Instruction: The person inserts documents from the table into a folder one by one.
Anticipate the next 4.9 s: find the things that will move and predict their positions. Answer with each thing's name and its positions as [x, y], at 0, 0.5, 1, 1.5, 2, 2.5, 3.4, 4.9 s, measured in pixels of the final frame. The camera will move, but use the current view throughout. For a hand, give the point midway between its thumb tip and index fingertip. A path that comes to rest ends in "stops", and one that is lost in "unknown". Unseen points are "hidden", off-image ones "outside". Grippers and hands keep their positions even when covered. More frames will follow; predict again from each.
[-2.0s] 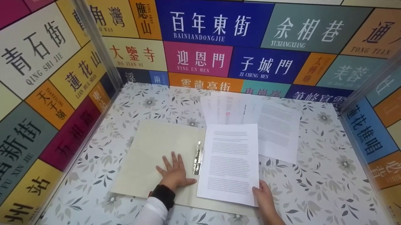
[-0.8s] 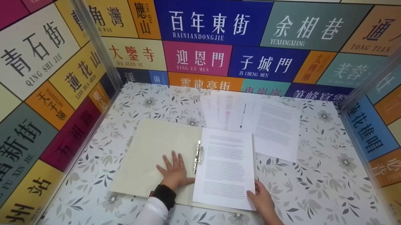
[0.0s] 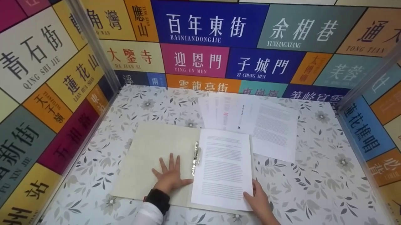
right hand: [253, 183] [252, 183] [254, 182] [269, 160] [285, 137] [290, 130] [286, 143] [294, 149]

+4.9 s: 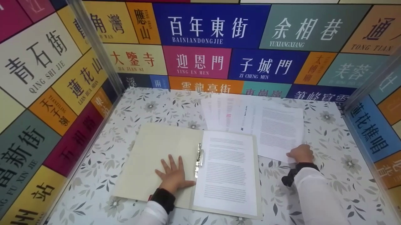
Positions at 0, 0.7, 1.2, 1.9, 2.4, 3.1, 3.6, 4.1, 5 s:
printed text sheet: [281, 134] [282, 134] [282, 132] [290, 122] [306, 116] [280, 125] [255, 138] [237, 161] [227, 170]
right hand: [298, 150] [303, 148] [311, 147] [321, 143] [332, 142] [310, 148] [289, 161] [271, 180] [261, 188]

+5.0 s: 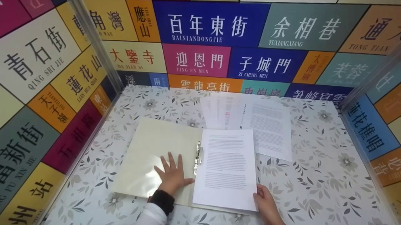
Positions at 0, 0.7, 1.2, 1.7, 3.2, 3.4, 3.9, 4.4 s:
right hand: [259, 185] [259, 186] [260, 184] [263, 182] [289, 138] [291, 140] [284, 142] [284, 143]

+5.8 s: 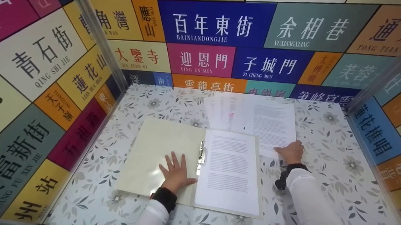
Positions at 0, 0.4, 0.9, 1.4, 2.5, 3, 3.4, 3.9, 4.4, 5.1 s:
printed text sheet: [274, 130] [274, 130] [274, 129] [282, 128] [305, 117] [289, 119] [268, 132] [244, 150] [231, 167] [228, 169]
right hand: [289, 144] [290, 143] [296, 143] [308, 144] [328, 143] [314, 145] [297, 156] [277, 171] [266, 185] [259, 188]

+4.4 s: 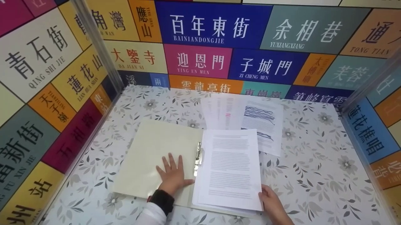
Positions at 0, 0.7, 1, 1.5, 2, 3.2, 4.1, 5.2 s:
right hand: [263, 185] [256, 189] [256, 188] [257, 188] [257, 188] [269, 169] [278, 128] [275, 141]

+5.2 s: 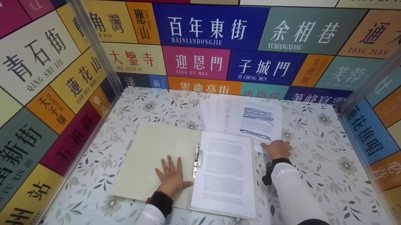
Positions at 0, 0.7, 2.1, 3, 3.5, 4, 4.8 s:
sheet with blue scribbles: [259, 126] [261, 127] [267, 124] [298, 116] [310, 115] [291, 113] [256, 136]
right hand: [274, 143] [275, 143] [293, 136] [317, 136] [324, 137] [308, 137] [283, 157]

